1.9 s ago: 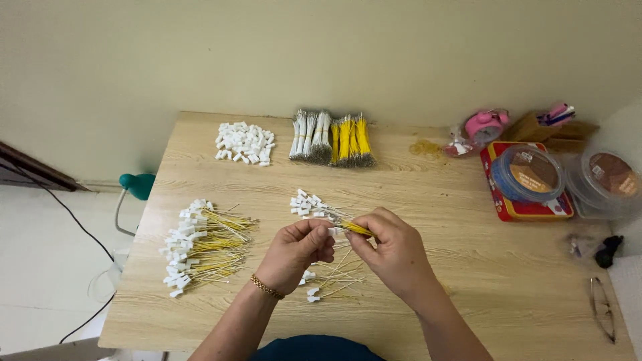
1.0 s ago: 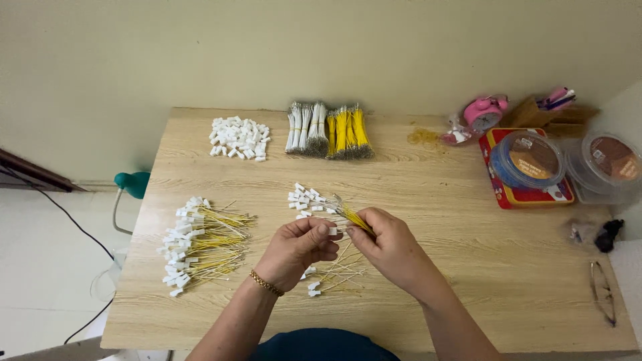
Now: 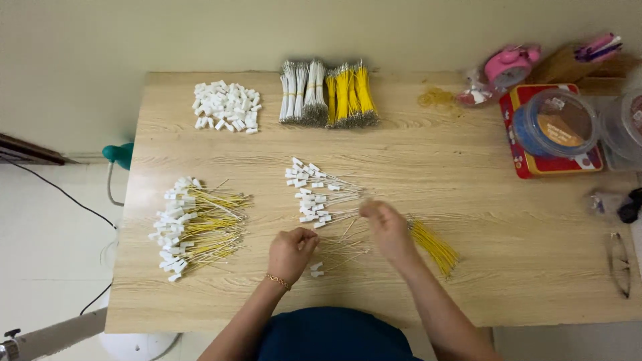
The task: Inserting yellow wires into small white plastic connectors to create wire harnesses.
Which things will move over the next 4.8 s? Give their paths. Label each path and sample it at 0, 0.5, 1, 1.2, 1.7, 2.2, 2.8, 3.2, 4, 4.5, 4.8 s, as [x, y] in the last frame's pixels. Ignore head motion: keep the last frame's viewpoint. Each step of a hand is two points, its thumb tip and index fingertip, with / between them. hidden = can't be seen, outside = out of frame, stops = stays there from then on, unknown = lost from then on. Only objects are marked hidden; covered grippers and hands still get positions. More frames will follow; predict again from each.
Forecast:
small bunch of yellow wires: [374, 213] [381, 206] [376, 204] [362, 211] [349, 237] [362, 263] [357, 256] [345, 239] [381, 205] [371, 196] [364, 210]
white connector with wire: hidden hidden [342, 188] [337, 205] [317, 236] [318, 253] [329, 250] [325, 242] hidden hidden hidden
white connector with wire: hidden hidden hidden hidden hidden hidden hidden hidden hidden [323, 183] [322, 204]
left hand: [317, 241]/[316, 238] [332, 190]/[330, 183] [341, 188]/[341, 182] [335, 209]/[337, 203] [315, 236]/[318, 232] [303, 248]/[315, 241] [317, 245]/[323, 238] [319, 240]/[320, 236] [317, 190]/[314, 185] [330, 192]/[327, 182] [316, 205]/[315, 197]
right hand: [371, 213]/[363, 212] [367, 206]/[369, 204] [355, 206]/[364, 206] [342, 215]/[348, 212] [326, 240]/[330, 238] [340, 271]/[340, 267] [339, 263]/[345, 266] [334, 247]/[344, 254] [371, 203]/[373, 202] [351, 194]/[353, 196] [342, 217]/[343, 210]

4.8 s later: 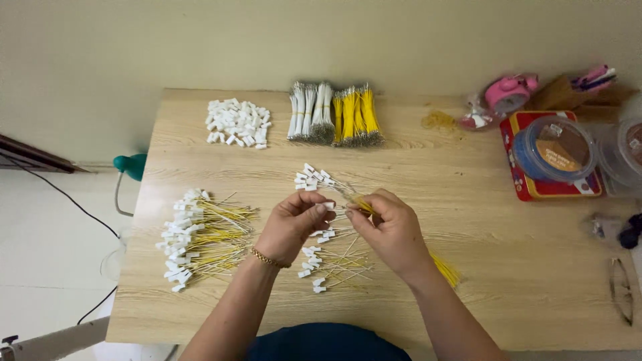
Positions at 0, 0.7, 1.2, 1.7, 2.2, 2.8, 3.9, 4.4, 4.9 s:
small bunch of yellow wires: [369, 210] [369, 251] [358, 237] [336, 237] [379, 209] [370, 214] [378, 230] [371, 248] [366, 253]
white connector with wire: [329, 206] [337, 242] [335, 237] [325, 243] hidden hidden hidden hidden hidden
white connector with wire: hidden hidden hidden hidden hidden hidden [310, 206] [322, 234] [323, 247]
left hand: [324, 206]/[322, 199] [328, 242]/[328, 232] [327, 235]/[326, 227] [322, 241]/[319, 237] [308, 226]/[308, 222] [311, 209]/[312, 205] [304, 212]/[310, 200] [306, 225]/[321, 224] [304, 229]/[322, 238]
right hand: [348, 216]/[349, 208] [357, 259]/[356, 256] [347, 246]/[349, 243] [333, 244]/[337, 246] [370, 209]/[370, 205] [365, 214]/[361, 216] [358, 238]/[359, 232] [350, 257]/[349, 251] [348, 262]/[351, 257]

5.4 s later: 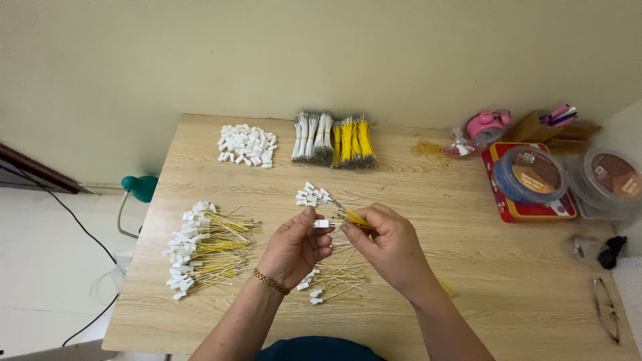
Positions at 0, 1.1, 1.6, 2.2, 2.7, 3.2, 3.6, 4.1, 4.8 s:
small bunch of yellow wires: [360, 221] [360, 218] [371, 209] [365, 203] [362, 209] [368, 218] [360, 216] [346, 219] [365, 209]
white connector with wire: hidden [312, 209] [312, 209] [315, 193] [330, 213] [330, 219] [336, 220] [332, 229] hidden
left hand: [307, 208]/[320, 219] [320, 228]/[318, 236] [307, 213]/[310, 205] [315, 201]/[317, 192] [321, 213]/[329, 205] [320, 217]/[328, 210] [327, 218]/[332, 213] [327, 230]/[330, 225] [326, 215]/[324, 209]
right hand: [344, 229]/[345, 226] [358, 224]/[350, 221] [364, 209]/[365, 207] [353, 207]/[354, 208] [348, 218]/[349, 216] [354, 224]/[351, 224] [351, 227]/[351, 224] [342, 226]/[341, 225] [361, 212]/[361, 211]

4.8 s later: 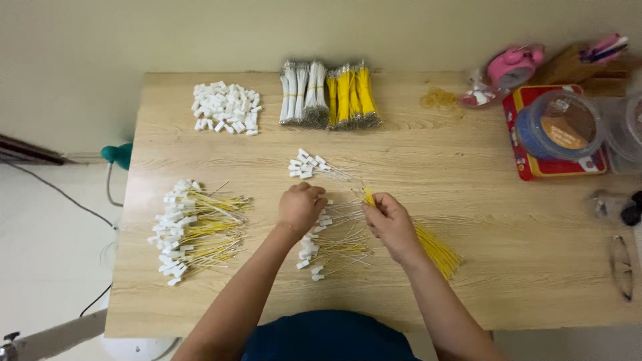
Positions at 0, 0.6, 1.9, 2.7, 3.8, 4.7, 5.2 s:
small bunch of yellow wires: [370, 203] [378, 204] [361, 264] [351, 239] [364, 195] [374, 230] [367, 263]
white connector with wire: hidden [327, 191] [326, 246] [327, 236] hidden hidden hidden
white connector with wire: hidden hidden hidden hidden hidden [319, 223] [324, 247]
left hand: [324, 201]/[322, 193] [333, 200]/[333, 188] [308, 239]/[319, 236] [315, 228]/[322, 230] [314, 204]/[310, 201] [314, 229]/[316, 211] [313, 249]/[321, 233]
right hand: [365, 207]/[365, 205] [365, 208]/[364, 206] [347, 272]/[347, 267] [340, 247]/[342, 241] [352, 194]/[355, 197] [348, 239]/[347, 236] [351, 270]/[351, 269]

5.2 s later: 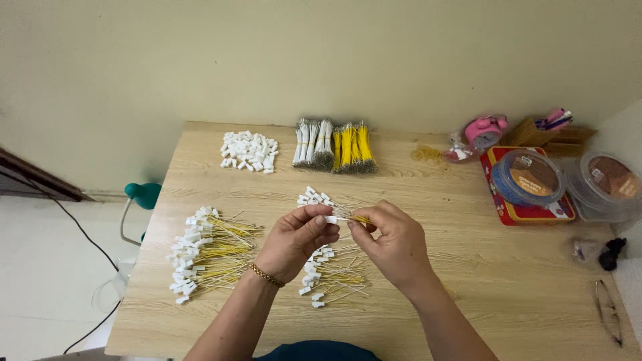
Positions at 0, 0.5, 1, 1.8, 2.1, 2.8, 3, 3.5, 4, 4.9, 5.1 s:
small bunch of yellow wires: [363, 220] [362, 222] [355, 215] [337, 231] [351, 212] [358, 212] [360, 218] [365, 224] [360, 224] [349, 215] [340, 218]
white connector with wire: hidden hidden hidden hidden hidden [336, 209] [336, 217] [328, 217] [335, 221] [333, 217] [327, 220]
left hand: [322, 219]/[328, 210] [322, 215]/[330, 208] [326, 214]/[330, 208] [315, 226]/[313, 217] [311, 208]/[313, 204] [332, 213]/[334, 208] [333, 217]/[334, 213] [320, 208]/[327, 212] [327, 213]/[330, 216] [327, 209]/[329, 214] [320, 211]/[319, 211]
right hand: [351, 225]/[351, 223] [356, 227]/[350, 223] [346, 219]/[348, 222] [337, 235]/[332, 233] [349, 214]/[346, 213] [344, 214]/[343, 211] [346, 224]/[346, 220] [346, 228]/[346, 225] [348, 229]/[347, 226] [341, 218]/[344, 217] [340, 222]/[338, 223]

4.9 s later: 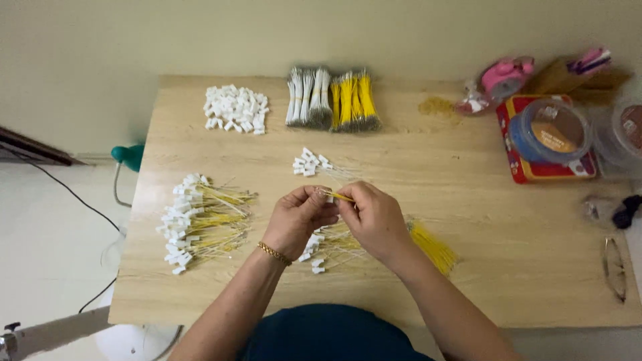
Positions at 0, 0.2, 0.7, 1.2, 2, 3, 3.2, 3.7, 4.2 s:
small bunch of yellow wires: [346, 199] [337, 198] [332, 211] [350, 182] [362, 199] [366, 194] [365, 195] [365, 201] [352, 200]
white connector with wire: hidden hidden [304, 200] [299, 181] [334, 194] [329, 194] [327, 196] [331, 199] [331, 204]
left hand: [322, 190]/[324, 195] [315, 190]/[315, 189] [303, 205]/[304, 198] [299, 188]/[298, 182] [328, 194]/[334, 188] [319, 194]/[326, 186] [317, 196]/[323, 184] [317, 196]/[324, 189] [323, 202]/[325, 198]
right hand: [338, 202]/[341, 201] [337, 203]/[335, 203] [333, 215]/[326, 212] [341, 186]/[341, 182] [343, 203]/[342, 199] [351, 201]/[350, 197] [355, 203]/[352, 198] [350, 208]/[346, 204] [340, 204]/[345, 206]

